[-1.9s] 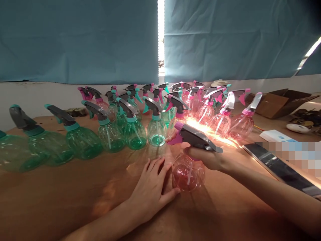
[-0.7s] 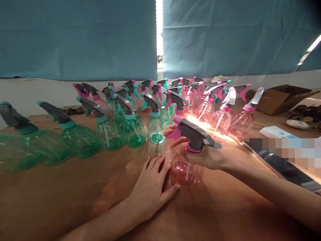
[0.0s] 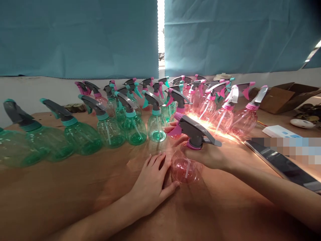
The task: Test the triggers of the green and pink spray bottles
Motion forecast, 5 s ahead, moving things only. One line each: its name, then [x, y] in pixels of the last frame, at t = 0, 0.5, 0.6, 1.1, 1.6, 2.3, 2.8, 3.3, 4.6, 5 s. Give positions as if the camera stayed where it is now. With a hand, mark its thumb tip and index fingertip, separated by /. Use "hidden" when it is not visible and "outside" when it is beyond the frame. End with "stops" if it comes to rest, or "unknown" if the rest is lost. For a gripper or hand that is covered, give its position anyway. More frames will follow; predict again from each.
right hand: [181, 147]/[170, 140] [181, 147]/[169, 137] [180, 148]/[169, 138] [185, 149]/[165, 128] [187, 148]/[180, 142] [182, 146]/[169, 131] [182, 146]/[170, 137] [182, 146]/[176, 143] [183, 144]/[167, 122] [184, 146]/[167, 122]

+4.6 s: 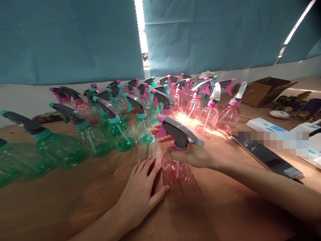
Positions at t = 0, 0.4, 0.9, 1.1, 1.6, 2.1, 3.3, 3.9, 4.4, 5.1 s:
right hand: [169, 149]/[150, 127] [169, 151]/[149, 128] [169, 151]/[150, 130] [168, 152]/[151, 128] [171, 152]/[152, 135] [172, 153]/[156, 140] [173, 146]/[153, 125] [172, 146]/[149, 124] unknown

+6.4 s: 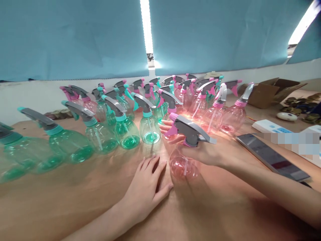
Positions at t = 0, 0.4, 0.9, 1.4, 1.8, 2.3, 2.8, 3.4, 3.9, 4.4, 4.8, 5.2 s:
pink spray bottle: [187, 151] [187, 154] [196, 149] [202, 125] [195, 117] [193, 113] [194, 111] stops
pink spray bottle: [216, 110] [216, 110] [216, 110] [216, 110] [216, 110] [216, 110] [216, 110] [215, 111] [219, 135] [204, 150] [201, 163] [202, 167]
left hand: [170, 184]/[167, 164] [170, 183]/[168, 164] [170, 183]/[168, 166] [181, 180]/[180, 163] [190, 169]/[189, 155] [194, 166]/[193, 152] [200, 156]/[198, 145] [207, 152]/[206, 143] [216, 157]/[204, 128] [208, 175]/[193, 145] [207, 190]/[193, 150] [210, 198]/[196, 156]
right hand: [178, 146]/[157, 128] [170, 151]/[170, 146] [189, 158]/[197, 150] [196, 131]/[201, 120] [188, 121]/[194, 111] [185, 118]/[191, 108] [219, 112]/[223, 106] [209, 113]/[218, 112] [217, 140]/[221, 127] [200, 144]/[201, 127] [199, 156]/[193, 144] [194, 159]/[178, 143]

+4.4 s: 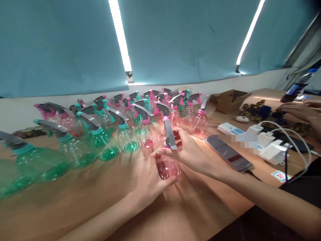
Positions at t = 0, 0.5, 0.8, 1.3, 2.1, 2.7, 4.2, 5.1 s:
pink spray bottle: [169, 155] [163, 167] [165, 170] [161, 167] [156, 162] [154, 161] [157, 164] hidden
left hand: [177, 177]/[164, 152] [172, 190]/[160, 156] [174, 197]/[163, 161] [151, 189]/[152, 172] [147, 189]/[150, 174] [147, 188]/[150, 174] [147, 188]/[149, 176] [145, 187]/[149, 173]
right hand: [161, 151]/[165, 136] [161, 160]/[156, 151] [156, 164]/[144, 151] unknown

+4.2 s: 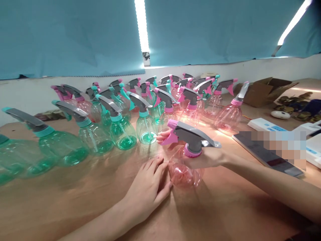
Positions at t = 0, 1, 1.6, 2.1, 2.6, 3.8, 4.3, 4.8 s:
pink spray bottle: [188, 159] hidden [190, 148] [191, 151] hidden [189, 151] stops

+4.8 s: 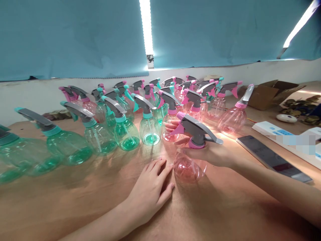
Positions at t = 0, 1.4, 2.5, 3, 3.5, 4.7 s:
right hand: [183, 151]/[168, 130] [185, 151]/[188, 151] [178, 146]/[172, 143] [181, 147]/[180, 149] [181, 146]/[183, 150] [188, 149]/[182, 146]

